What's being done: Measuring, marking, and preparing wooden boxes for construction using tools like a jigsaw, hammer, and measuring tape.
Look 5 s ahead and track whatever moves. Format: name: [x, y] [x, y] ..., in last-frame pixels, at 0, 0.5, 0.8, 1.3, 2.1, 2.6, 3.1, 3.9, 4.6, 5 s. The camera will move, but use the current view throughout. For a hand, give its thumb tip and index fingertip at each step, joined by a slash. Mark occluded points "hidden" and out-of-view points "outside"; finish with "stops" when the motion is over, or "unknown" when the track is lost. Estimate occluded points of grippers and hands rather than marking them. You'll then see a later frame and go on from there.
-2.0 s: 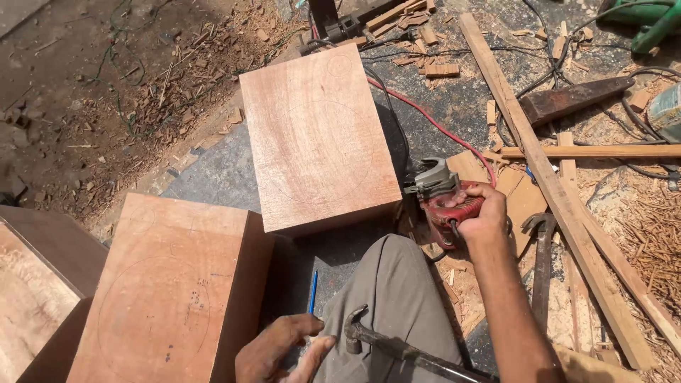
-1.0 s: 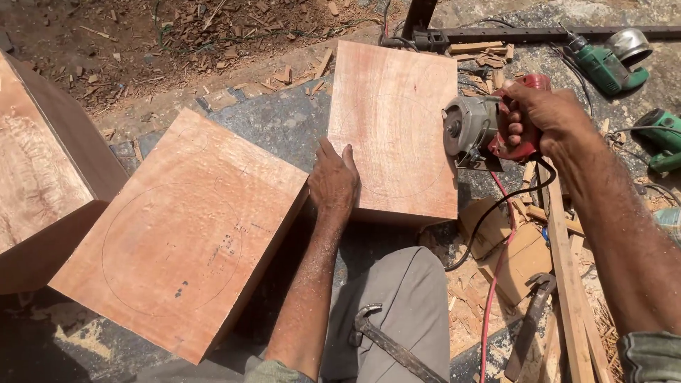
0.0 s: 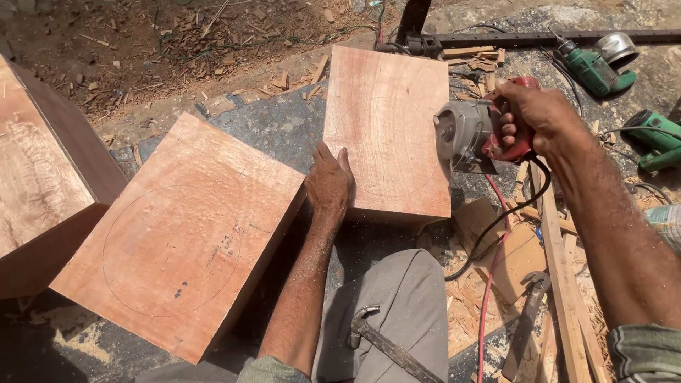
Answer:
red and grey circular saw: [486, 128] [465, 58] [463, 59] [461, 56] [462, 59] [506, 67] [614, 198] [243, 245] [220, 220] [213, 202]
plywood box with printed side: [387, 135] [384, 135] [383, 137] [381, 134] [383, 134] [384, 129] [392, 142] [384, 118] stops
plywood box with drawn circle: [181, 236] [181, 236] [181, 236] [181, 236] [181, 236] [181, 236] [181, 236] [199, 237] [197, 250] [202, 248]
left hand: [344, 156]/[319, 147] [341, 157]/[316, 147] [342, 157]/[316, 148] [340, 156]/[314, 147] [342, 154]/[317, 145] [342, 155]/[317, 146] [345, 166]/[326, 156] [126, 246]/[103, 241] [134, 242]/[107, 241] [135, 240]/[109, 237]
right hand: [501, 89]/[498, 105] [482, 13]/[479, 27] [476, 12]/[477, 25] [470, 17]/[474, 28] [470, 24]/[475, 35] [533, 27]/[529, 50] [650, 163]/[619, 174] [223, 209]/[236, 213] [196, 189]/[205, 190] [186, 167]/[197, 168]

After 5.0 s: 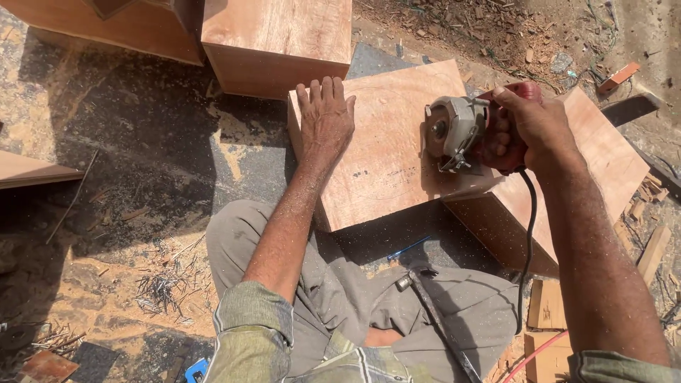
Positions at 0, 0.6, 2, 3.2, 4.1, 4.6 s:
red and grey circular saw: [479, 131] [474, 139] [489, 84] [482, 76] [655, 211] outside
plywood box with drawn circle: [383, 147] [384, 144] [386, 163] [388, 161] [387, 156] [368, 141]
left hand: [354, 98]/[336, 78] [355, 96]/[336, 75] [362, 106]/[349, 88] [366, 107]/[352, 88] [372, 105]/[363, 85] [376, 128]/[357, 95]
right hand: [502, 93]/[499, 98] [494, 107]/[489, 108] [521, 41]/[519, 54] [508, 46]/[512, 54] outside/[653, 207] outside

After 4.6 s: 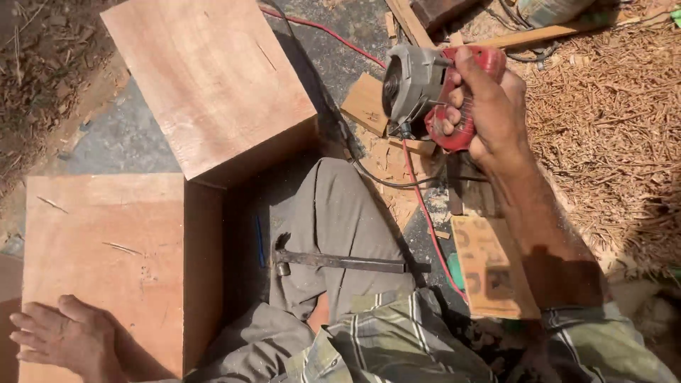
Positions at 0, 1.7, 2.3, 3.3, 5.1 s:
red and grey circular saw: [438, 94] hidden [502, 141] stops
plywood box with drawn circle: [112, 277] [113, 298] [96, 328] [67, 218] [53, 252]
left hand: [69, 300]/[32, 307] [110, 373]/outside outside/[89, 359] [111, 282]/[155, 240] [122, 344]/[102, 346]

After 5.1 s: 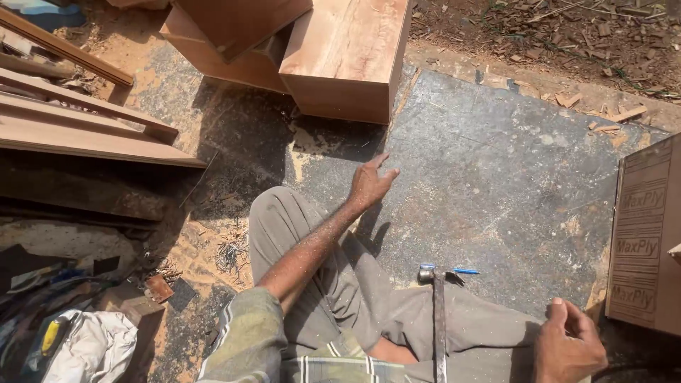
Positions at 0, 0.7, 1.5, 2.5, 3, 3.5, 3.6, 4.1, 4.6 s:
plywood box with streaked grain: [346, 53] [358, 37] [511, 149] [458, 127] [453, 108] [456, 130] [471, 138] [562, 188] [562, 181]
left hand: [401, 173]/[391, 156] [313, 62]/[305, 59] [429, 229]/[435, 182] [368, 151]/[367, 152] [383, 155]/[363, 152] [371, 162]/[359, 152] [382, 168]/[365, 152] [488, 209]/[494, 175] outside
right hand: [563, 308]/[563, 309] [381, 62]/[396, 59] [570, 227]/[573, 225] [363, 221]/[371, 215] [502, 105]/[529, 76] [490, 62]/[502, 61] [536, 73]/[549, 85] [516, 207]/[564, 180] [492, 216]/[540, 179]

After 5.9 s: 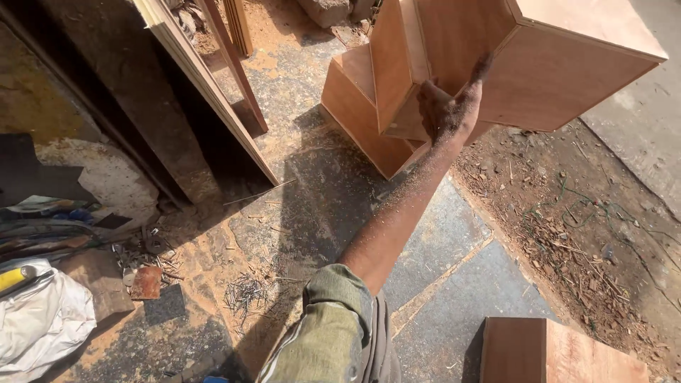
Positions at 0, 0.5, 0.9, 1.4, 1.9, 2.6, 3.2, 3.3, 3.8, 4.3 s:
pale plywood box with wavy grain: [537, 59] [541, 76] [533, 80] [536, 87] [553, 165] [467, 281] [461, 279] [457, 277] [468, 285] [434, 306]
left hand: [493, 53]/[443, 68] [464, 45]/[435, 66] [442, 65]/[449, 70] [444, 75]/[454, 89] [424, 196]/[433, 203] [393, 265]/[383, 271] [462, 252]/[430, 245] [462, 248]/[431, 245] [509, 373]/[531, 327] outside

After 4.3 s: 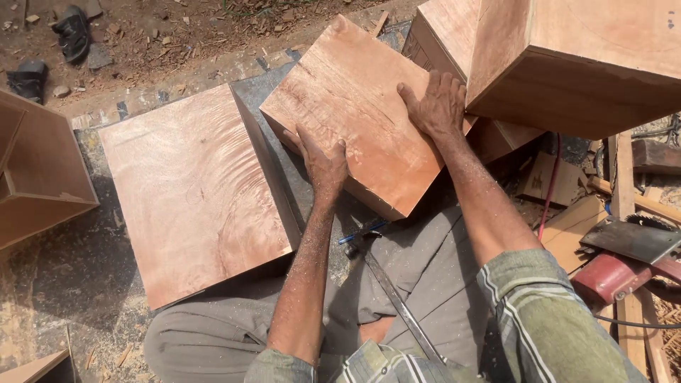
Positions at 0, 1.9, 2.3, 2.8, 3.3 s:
plywood box with streaked grain: [362, 117] [331, 173] [375, 156] [378, 162] [378, 162]
left hand: [343, 140]/[293, 125] outside outside [185, 365]/[179, 366] [182, 369]/[175, 368]
right hand: [398, 89]/[430, 82] [366, 203]/[369, 200] [378, 231]/[379, 227] [335, 260]/[335, 249] [344, 241]/[347, 240]

